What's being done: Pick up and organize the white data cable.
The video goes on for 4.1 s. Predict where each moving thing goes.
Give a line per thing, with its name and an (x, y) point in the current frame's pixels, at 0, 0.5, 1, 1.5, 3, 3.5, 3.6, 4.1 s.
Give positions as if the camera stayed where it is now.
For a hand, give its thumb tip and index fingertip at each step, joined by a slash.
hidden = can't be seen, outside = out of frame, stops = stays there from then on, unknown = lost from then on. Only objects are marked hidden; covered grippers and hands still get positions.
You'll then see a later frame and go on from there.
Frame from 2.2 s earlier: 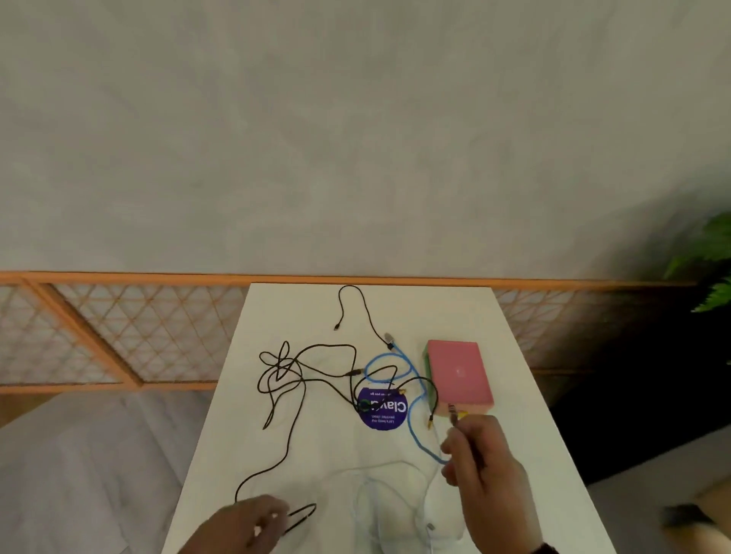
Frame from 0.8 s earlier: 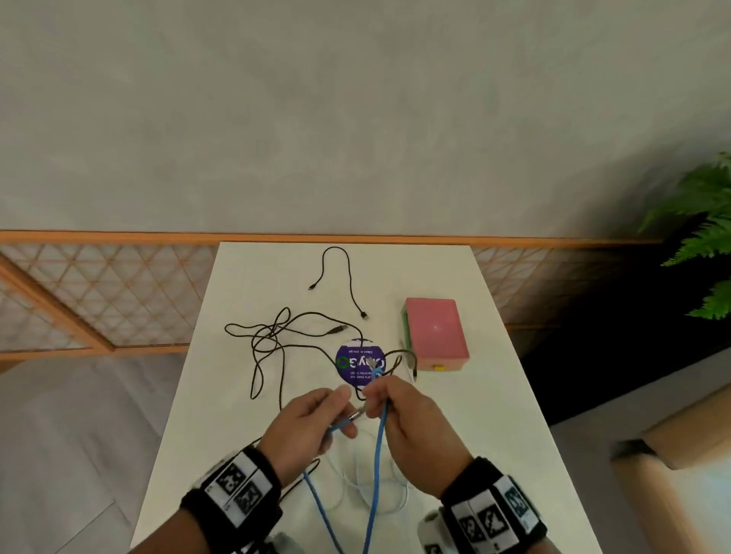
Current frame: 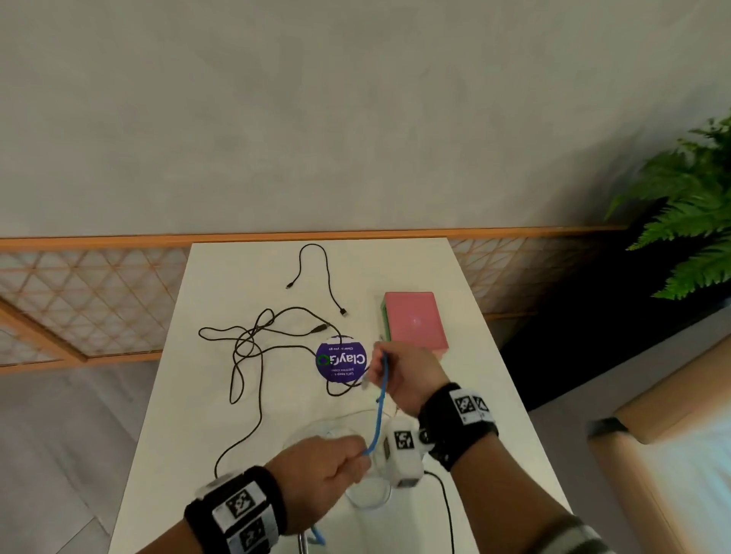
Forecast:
blue cable: (378, 423) (347, 513) (344, 494) (344, 500) (358, 525) (363, 504) (361, 500) (335, 455)
white data cable: (365, 491) (365, 491) (365, 491) (355, 440) (424, 391) (397, 371) (395, 373) (354, 369)
left hand: (370, 456)/(353, 473) (352, 370)/(367, 397) (356, 395)/(327, 421) (323, 448)/(302, 474) (429, 375)/(427, 398) (364, 282)/(373, 304) (354, 283)/(361, 304) (274, 209)/(286, 221)
right hand: (380, 349)/(380, 351) (362, 423)/(346, 416) (391, 445)/(389, 460) (398, 381)/(396, 380) (409, 326)/(403, 328) (426, 411)/(424, 433) (430, 416)/(428, 440) (430, 482)/(439, 510)

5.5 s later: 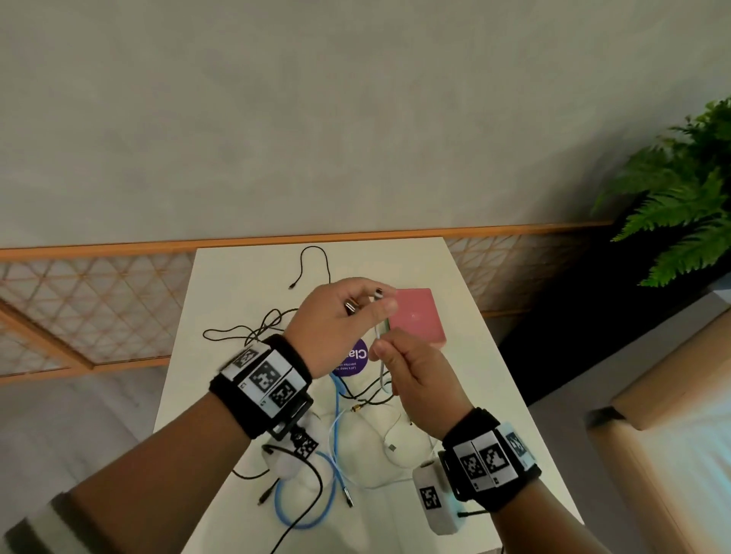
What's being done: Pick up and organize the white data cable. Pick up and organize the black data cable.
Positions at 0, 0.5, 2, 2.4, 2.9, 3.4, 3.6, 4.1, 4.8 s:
blue cable: (335, 457) (332, 447) (283, 513) (280, 513) (336, 443) (331, 443) (339, 442) (345, 450) (313, 472)
white data cable: (382, 371) (355, 335) (350, 378) (259, 338) (275, 329) (296, 321) (296, 327) (346, 368) (345, 368)
black cable with gold plugs: (365, 394) (365, 394) (365, 394) (365, 394) (365, 394) (392, 385) (430, 347) (422, 270) (307, 327)
long black cable: (257, 331) (257, 331) (257, 331) (257, 331) (257, 331) (257, 331) (257, 331) (257, 331) (341, 396)
left hand: (389, 298)/(394, 296) (276, 216)/(276, 207) (342, 342)/(348, 352) (384, 325)/(387, 334) (342, 327)/(339, 368) (322, 354)/(321, 385) (346, 363)/(332, 377) (353, 214)/(369, 237) (373, 292)/(346, 319)
right hand: (381, 340)/(375, 358) (415, 414)/(419, 438) (392, 377)/(385, 373) (354, 394)/(345, 378) (396, 403)/(382, 394) (416, 422)/(413, 421) (420, 363)/(420, 366) (389, 350)/(390, 363) (370, 289)/(371, 283)

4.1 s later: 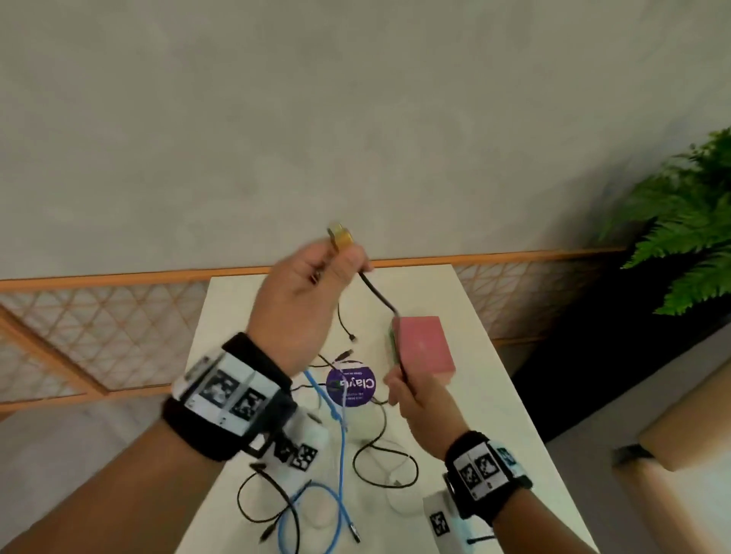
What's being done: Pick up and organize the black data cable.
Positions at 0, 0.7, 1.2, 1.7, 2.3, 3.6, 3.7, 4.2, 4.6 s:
blue cable: (340, 485) (310, 509) (294, 513) (297, 510) (307, 514) (301, 499) (299, 494) (297, 496) (307, 505)
white data cable: (343, 400) (345, 400) (369, 328) (322, 463) (342, 477) (347, 481) (345, 482) (343, 489) (357, 477)
black cable with gold plugs: (391, 311) (360, 343) (319, 225) (307, 253) (309, 291) (310, 302) (304, 302) (307, 284) (328, 255)
long black cable: (303, 383) (318, 436) (355, 319) (365, 332) (356, 371) (332, 354) (338, 386) (352, 431) (347, 423)
left hand: (351, 249)/(366, 270) (373, 322)/(346, 349) (291, 252)/(281, 292) (293, 283)/(285, 317) (368, 330)/(358, 343) (271, 241)/(278, 268) (287, 248)/(291, 277) (289, 236)/(294, 265) (347, 333)/(340, 342)
right hand: (393, 381)/(394, 394) (371, 319)/(372, 313) (390, 235)/(401, 249) (373, 260)/(376, 274) (364, 291)/(350, 310) (429, 426)/(427, 436) (426, 412)/(437, 391) (349, 383)/(356, 398) (372, 307)/(362, 325)

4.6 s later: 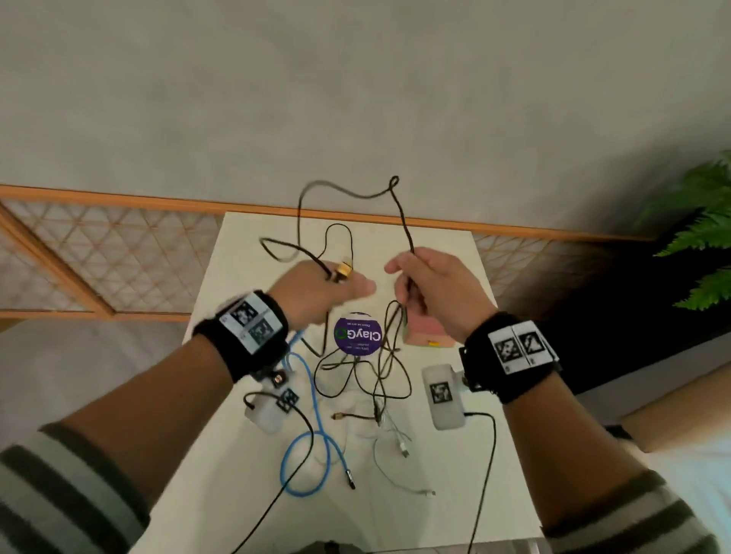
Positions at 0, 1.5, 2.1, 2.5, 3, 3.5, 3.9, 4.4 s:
blue cable: (321, 435) (326, 438) (333, 397) (328, 437) (323, 435) (322, 439) (319, 448) (335, 422)
white data cable: (371, 417) (362, 427) (357, 421) (359, 427) (354, 430) (357, 431) (352, 437) (343, 429)
black cable with gold plugs: (365, 196) (407, 310) (361, 321) (358, 318) (380, 364) (375, 333) (359, 325) (379, 241)
long black cable: (371, 366) (356, 431) stops
left hand: (376, 281)/(366, 289) (378, 308)/(381, 328) (392, 310)/(398, 323) (385, 344)/(399, 355) (384, 333)/(370, 347) (355, 273)/(357, 291) (393, 221)/(391, 239) (399, 74)/(415, 92)
right hand: (404, 258)/(390, 275) (474, 286)/(475, 286) (380, 348)/(374, 354) (405, 316)/(387, 318) (395, 303)/(385, 316) (408, 279)/(392, 295) (371, 282)/(374, 263) (330, 366)/(343, 388)

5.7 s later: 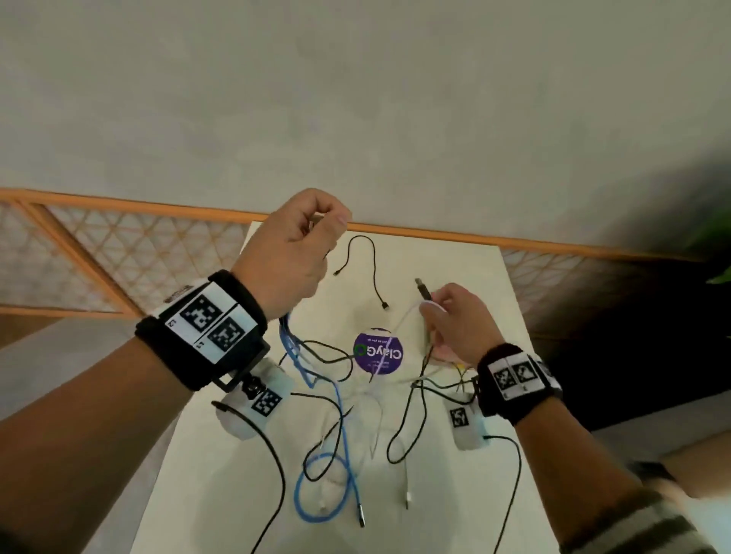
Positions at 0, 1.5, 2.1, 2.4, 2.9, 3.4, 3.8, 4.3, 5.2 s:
blue cable: (343, 451) (316, 414) (332, 400) (335, 414) (346, 414) (347, 357) (345, 367) (333, 417) (297, 411)
white data cable: (377, 366) (372, 355) (379, 373) (385, 404) (388, 408) (388, 402) (391, 404) (384, 406) (383, 394)
black cable with gold plugs: (320, 348) (377, 262) (373, 285) (365, 340) (406, 319) (388, 334) (388, 339) (378, 374) (373, 321)
long black cable: (420, 383) (422, 270) (423, 317) (448, 352) (451, 359) (443, 331) (451, 346) (450, 351) (406, 320)
left hand: (339, 211)/(342, 227) outside (388, 31)/(380, 62) (418, 271)/(420, 270) (442, 337)/(424, 352) (408, 264)/(410, 280) (417, 274)/(418, 295) (424, 328)/(457, 293) (384, 250)/(372, 259)
right hand: (423, 304)/(429, 309) (432, 389)/(429, 401) (417, 410)/(421, 434) (441, 356)/(436, 390) (484, 313)/(448, 348) (447, 370)/(430, 375) (442, 334)/(464, 289) (457, 316)/(445, 356) (431, 354)/(416, 360)

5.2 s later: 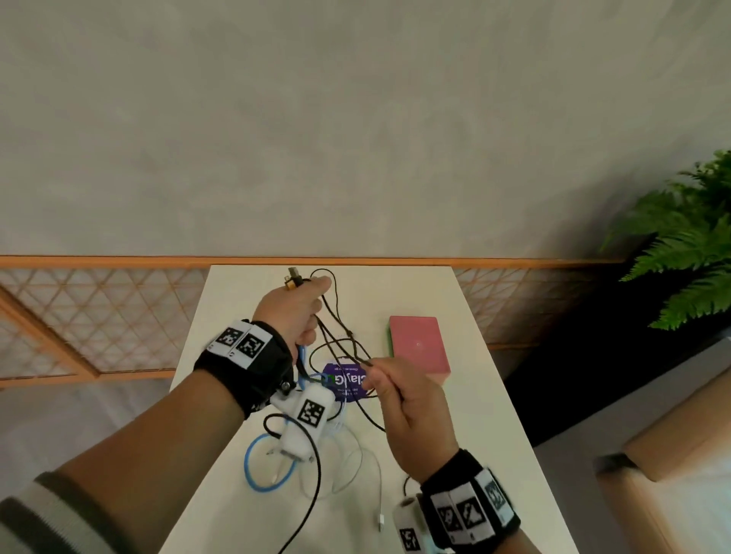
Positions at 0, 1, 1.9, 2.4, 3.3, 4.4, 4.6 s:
blue cable: (257, 445) hidden (274, 438) (298, 456) (261, 450) (268, 402) (278, 376)
white data cable: (340, 417) (334, 438) (342, 424) (340, 431) (333, 441) (297, 421) (303, 396)
black cable with gold plugs: (326, 348) (361, 404) (343, 355) (354, 387) (370, 350) (274, 385) (285, 375)
long black cable: (352, 343) (396, 394) (356, 321) (411, 356) (379, 325) (292, 406) (306, 392)
left hand: (330, 282)/(320, 290) (411, 380)/(401, 359) (344, 253)/(341, 281) (384, 366)/(383, 344) (435, 261)/(395, 283) (281, 293)/(281, 294) (268, 290)/(288, 312)
right hand: (379, 372)/(366, 380) (456, 276)/(454, 318) (392, 461)/(387, 482) (430, 376)/(437, 385) (333, 338)/(341, 297) (330, 344)/(330, 348) (339, 333)/(336, 327)

